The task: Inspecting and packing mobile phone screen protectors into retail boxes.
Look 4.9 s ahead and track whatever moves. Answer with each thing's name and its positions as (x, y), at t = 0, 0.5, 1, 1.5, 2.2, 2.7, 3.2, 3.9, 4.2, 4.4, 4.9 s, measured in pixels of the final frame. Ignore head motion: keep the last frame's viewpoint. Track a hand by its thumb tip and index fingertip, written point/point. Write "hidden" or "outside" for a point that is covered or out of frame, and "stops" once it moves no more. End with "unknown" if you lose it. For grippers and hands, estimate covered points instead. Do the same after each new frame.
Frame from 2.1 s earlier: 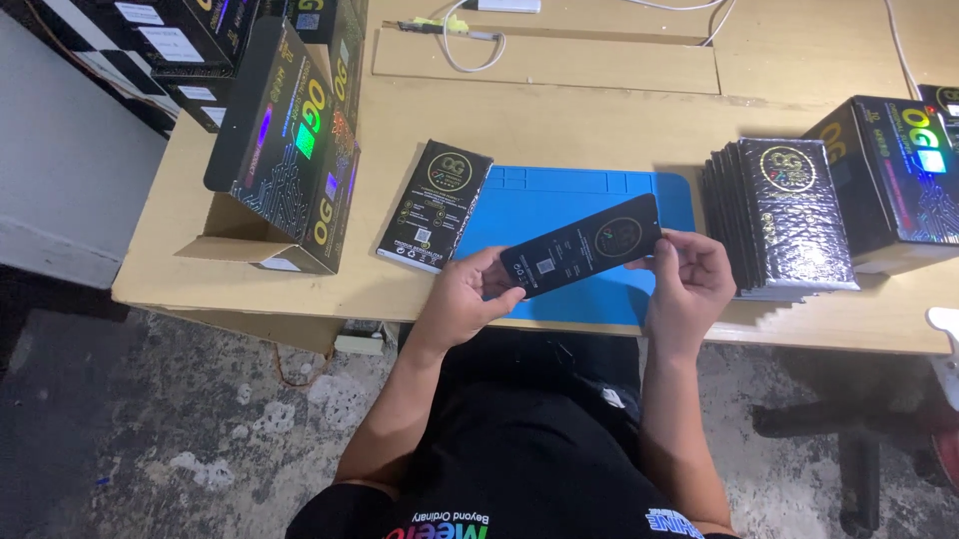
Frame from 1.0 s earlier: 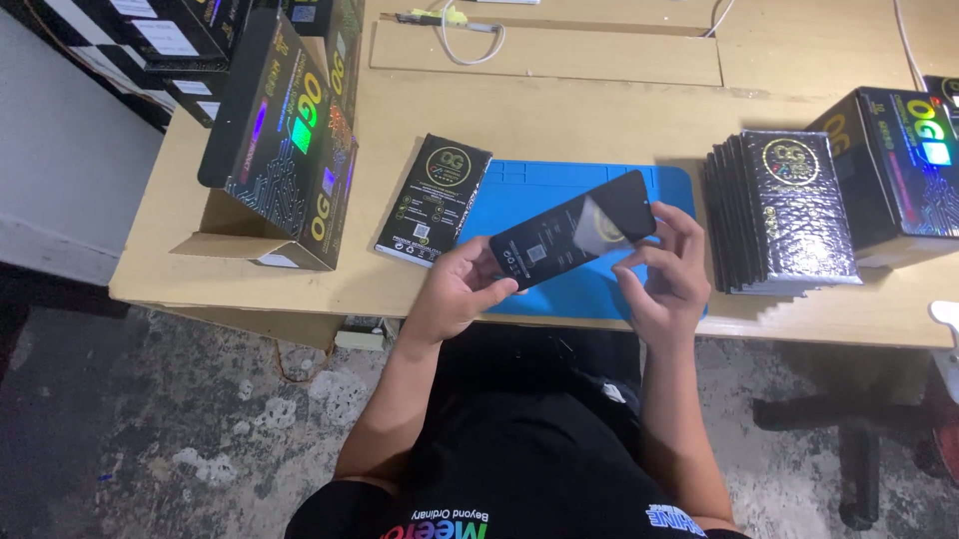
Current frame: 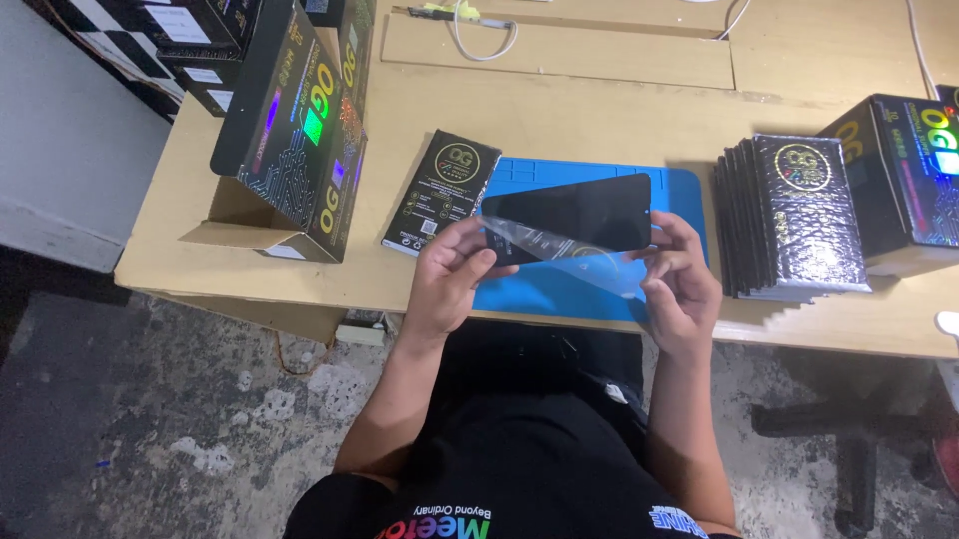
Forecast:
black phone screen panel: (568, 219) (556, 217) (551, 218) (559, 219) (564, 221) (569, 217) (571, 230) (571, 243) (571, 250) (569, 264) (569, 275)
clear printed protective film: (566, 256) (554, 272) (551, 275) (557, 273) (565, 266) (574, 244) (571, 230) (571, 243) (571, 250) (569, 260) (569, 269)
left hand: (492, 255)/(495, 219) (473, 246)/(469, 212) (469, 252)/(463, 217) (477, 248)/(474, 214) (480, 248)/(479, 218) (492, 252)/(488, 220) (484, 252)/(484, 222) (486, 255)/(484, 218) (493, 261)/(494, 214) (499, 279)/(514, 226) (496, 268)/(514, 254)
right hand: (646, 278)/(646, 286) (637, 282)/(635, 289) (635, 281)/(633, 287) (640, 284)/(641, 291) (652, 271)/(649, 279) (659, 258)/(660, 269) (664, 258)/(667, 264) (656, 269)/(652, 272) (659, 279)/(653, 279) (653, 283)/(652, 284) (659, 276)/(653, 279)

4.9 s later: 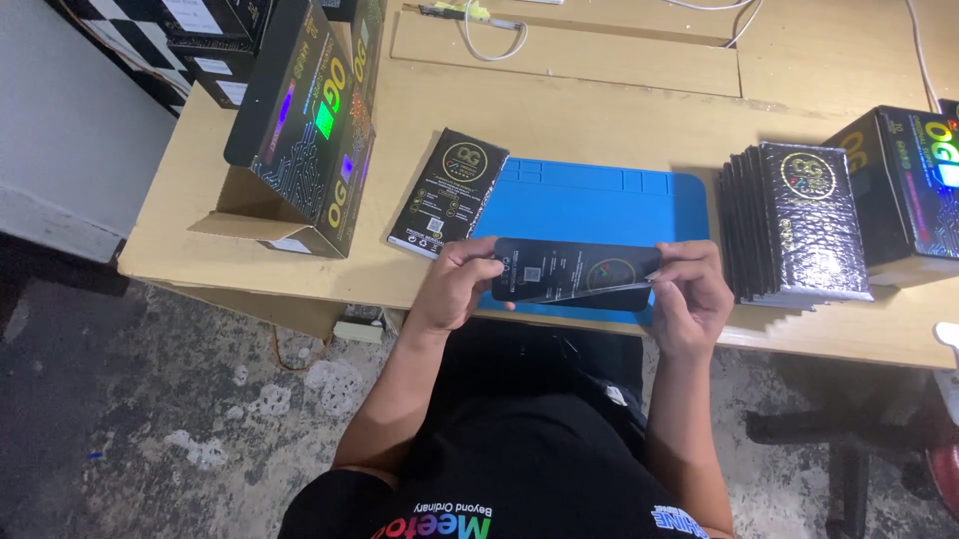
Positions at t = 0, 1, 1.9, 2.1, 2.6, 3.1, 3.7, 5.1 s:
black phone screen panel: (575, 275) (577, 282) (583, 270) (582, 269) (580, 265) (554, 216) (540, 183) (524, 171)
clear printed protective film: (575, 269) (579, 261) (597, 269) (595, 269) (595, 268) (554, 216) (540, 183) (524, 171)
left hand: (502, 267)/(521, 254) (497, 255)/(504, 275) (519, 261)/(531, 268) (512, 259)/(524, 263) (516, 255)/(533, 251) (501, 236)/(518, 223) (497, 246)/(490, 225) (502, 245)/(492, 208)
right hand: (665, 278)/(659, 282) (679, 262)/(673, 271) (695, 282)/(694, 289) (689, 296)/(693, 297) (683, 296)/(687, 299) (679, 273)/(676, 273) (510, 311)/(494, 257) (507, 250)/(505, 229)

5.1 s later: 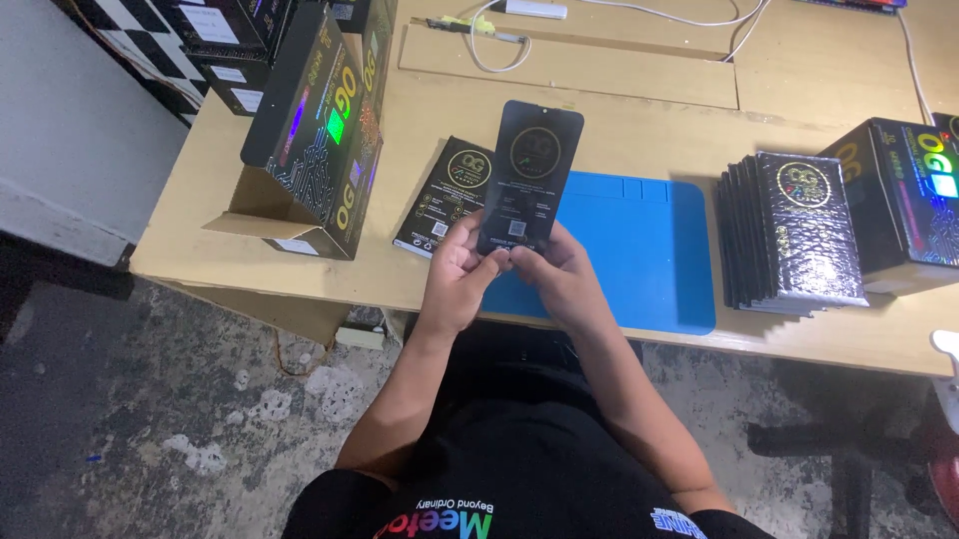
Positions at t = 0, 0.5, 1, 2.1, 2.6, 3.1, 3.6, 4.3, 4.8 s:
black phone screen panel: (530, 178) (532, 180) (535, 179) (527, 176) (525, 179) (528, 178) (530, 180) (550, 183) (524, 198)
clear printed protective film: (530, 178) (532, 180) (535, 179) (527, 176) (525, 179) (528, 178) (530, 180) (550, 183) (524, 198)
left hand: (508, 249)/(500, 214) (508, 248)/(506, 214) (511, 248)/(508, 214) (502, 246)/(497, 213) (506, 250)/(497, 215) (504, 248)/(498, 213) (504, 249)/(499, 215) (493, 241)/(507, 221) (478, 233)/(490, 200)
right hand: (513, 255)/(511, 234) (529, 222)/(509, 221) (555, 203)/(513, 217) (554, 182)/(507, 197) (532, 185)/(508, 197) (553, 173)/(517, 169) (594, 176)/(532, 172) (554, 202)/(551, 180) (534, 211)/(530, 188)

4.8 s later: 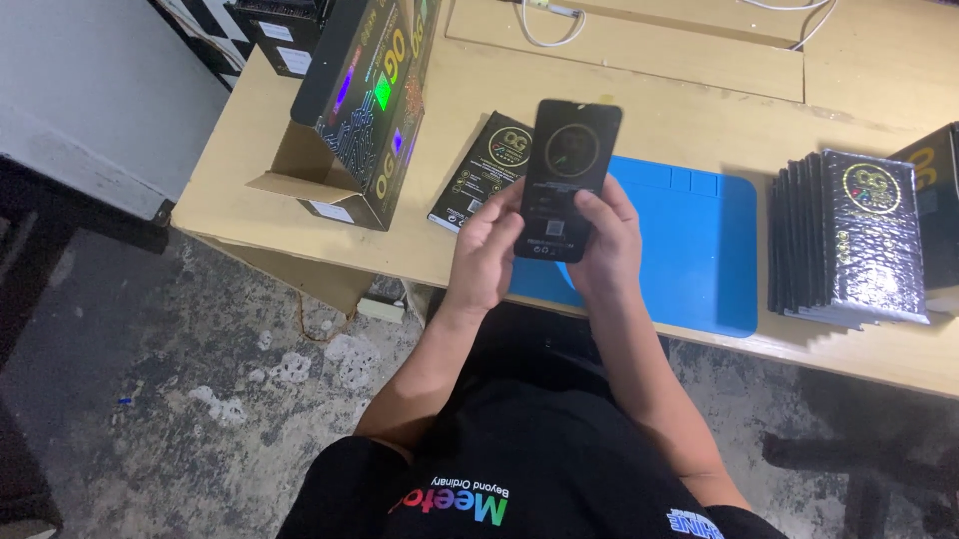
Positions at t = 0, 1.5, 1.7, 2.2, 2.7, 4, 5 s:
black phone screen panel: (568, 180) (547, 192) (556, 189) (574, 201) (586, 212) (499, 174) (508, 175)
clear printed protective film: (568, 180) (547, 192) (556, 189) (574, 201) (586, 212) hidden hidden
left hand: (517, 213)/(531, 180) (515, 205)/(536, 204) (504, 204)/(534, 192) (559, 246)/(563, 215) (562, 252)/(572, 226) (477, 209)/(523, 169) (492, 212)/(531, 174)
right hand: (578, 194)/(576, 170) (562, 205)/(557, 179) (567, 204)/(562, 178) (604, 187)/(597, 165) (642, 168)/(617, 142) (526, 297)/(518, 262) (540, 321)/(531, 298)

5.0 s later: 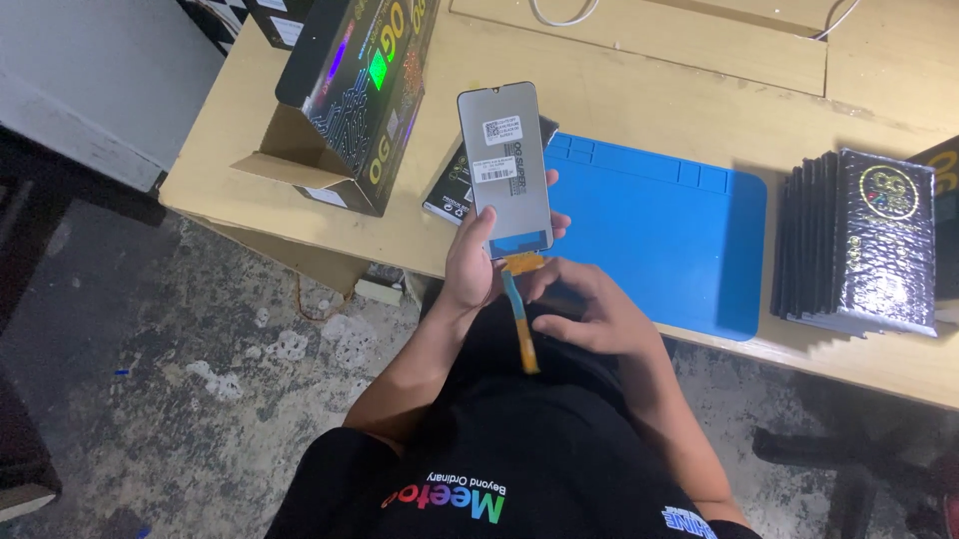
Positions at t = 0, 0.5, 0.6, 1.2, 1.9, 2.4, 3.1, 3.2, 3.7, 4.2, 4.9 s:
black phone screen panel: (505, 166) (504, 166) (497, 166) (468, 158) (555, 190) (552, 185) (663, 224) (672, 230) (735, 255) (722, 257) (643, 263)
clear printed protective film: hidden hidden hidden hidden hidden hidden (663, 224) (672, 230) (735, 255) (722, 257) (643, 263)
black OG bubble pouch: (463, 174) (463, 174) (463, 174) (463, 174) (463, 174) (463, 174) (463, 174) (463, 174) (531, 218) (548, 240) (567, 252)
left hand: (487, 206)/(530, 166) (490, 212)/(518, 157) (487, 210)/(508, 155) (480, 202)/(477, 152) (555, 272)/(581, 205) (553, 261)/(576, 201) (588, 269)/(643, 205) (613, 320)/(631, 178) (543, 262)/(583, 183) (560, 283)/(606, 218) (579, 299)/(625, 211)
right hand: (533, 320)/(524, 296) (537, 326)/(502, 293) (537, 327)/(506, 304) (570, 323)/(546, 303) (573, 304)/(566, 281) (575, 303)/(565, 276) (633, 259)/(652, 218) (658, 267)/(674, 236) (713, 279)/(739, 256) (706, 283)/(718, 272) (607, 308)/(626, 260)

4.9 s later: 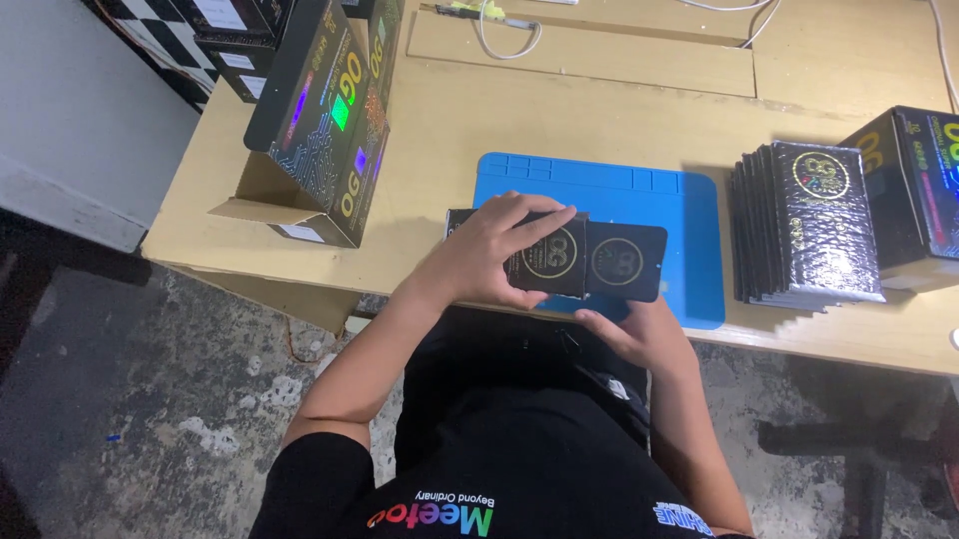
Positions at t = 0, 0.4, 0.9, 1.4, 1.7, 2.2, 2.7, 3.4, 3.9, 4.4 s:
black phone screen panel: (605, 260) (605, 246) (590, 239) hidden hidden hidden hidden hidden hidden hidden
black OG bubble pouch: (518, 252) (515, 244) (518, 245) (637, 243) (877, 229) outside (922, 202) (867, 199) (843, 182) (568, 250)
stack of black bubble pouches: (808, 225) (808, 225) (808, 225) (808, 225) (808, 225) (808, 225) (808, 225) (811, 219) (797, 167) (565, 204)
left hand: (550, 301)/(580, 214) (546, 288)/(569, 203) (548, 293)/(571, 205) (648, 309)/(673, 205) (786, 339)/(810, 182) (907, 259)/(958, 129) (828, 249)/(799, 168) (830, 257)/(760, 256) (725, 228)/(737, 129) (518, 276)/(504, 186)
right hand: (578, 307)/(590, 260) (621, 297)/(735, 241) (578, 317)/(593, 256) (610, 322)/(712, 252) (661, 311)/(736, 284) outside (870, 248)/(892, 230) (858, 258)/(843, 253) (724, 261)/(772, 193) (563, 275)/(573, 214)

